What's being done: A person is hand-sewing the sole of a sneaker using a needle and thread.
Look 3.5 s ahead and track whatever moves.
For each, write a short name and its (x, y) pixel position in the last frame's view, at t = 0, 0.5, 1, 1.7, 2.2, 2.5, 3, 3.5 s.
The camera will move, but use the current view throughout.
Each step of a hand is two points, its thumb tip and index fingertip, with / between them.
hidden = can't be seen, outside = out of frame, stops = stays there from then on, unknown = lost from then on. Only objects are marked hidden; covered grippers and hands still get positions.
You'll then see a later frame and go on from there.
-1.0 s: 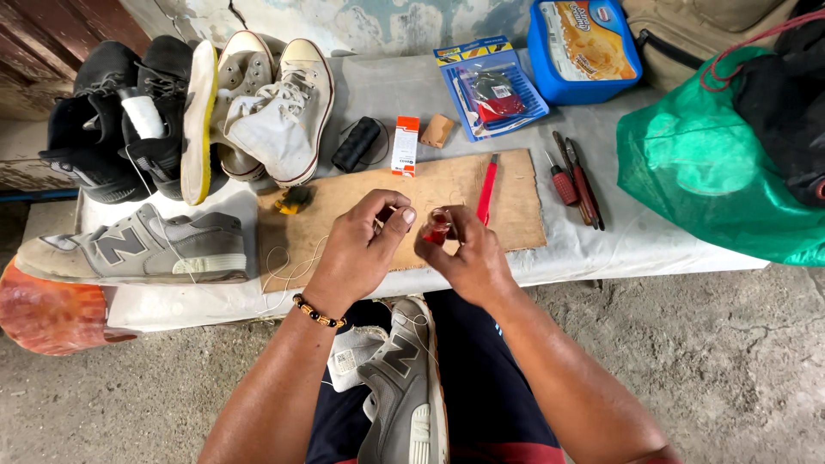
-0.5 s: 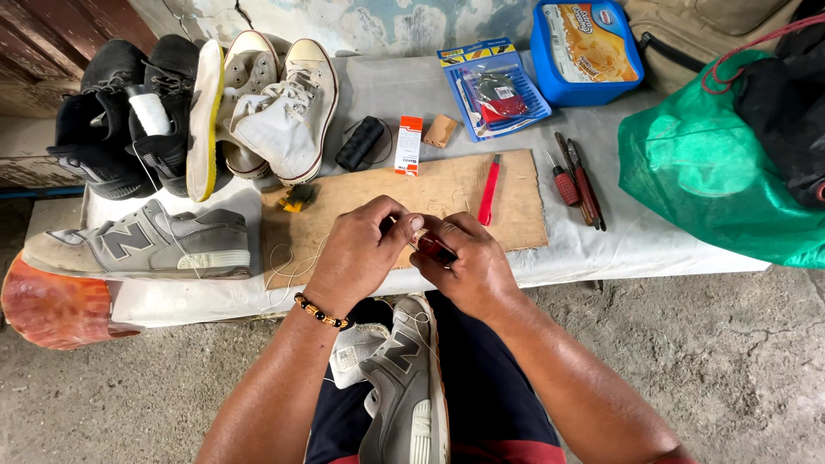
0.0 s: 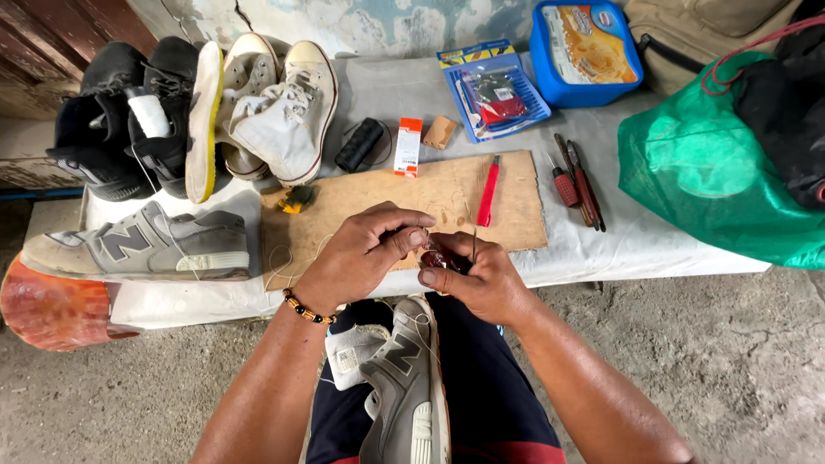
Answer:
small glass bottle of red liquid: (436, 256) (440, 243) (443, 265) (447, 285) (458, 200) (450, 180) (445, 185) (445, 185)
long metal needle: (474, 245) (481, 244) (487, 242) (486, 259) (467, 195) (458, 166) hidden hidden
left hand: (422, 227)/(433, 219) (403, 217)/(410, 210) (419, 238)/(434, 225) (429, 247)/(415, 268) (407, 221)/(408, 222) (410, 238)/(408, 236) (437, 263)/(437, 274) (419, 303)/(431, 297)
right hand: (419, 275)/(422, 247) (420, 266)/(437, 234) (432, 287)/(431, 264) (436, 295)/(434, 277) (432, 216)/(448, 197) (434, 191)/(442, 177) (454, 189)/(464, 156) (438, 329)/(441, 324)

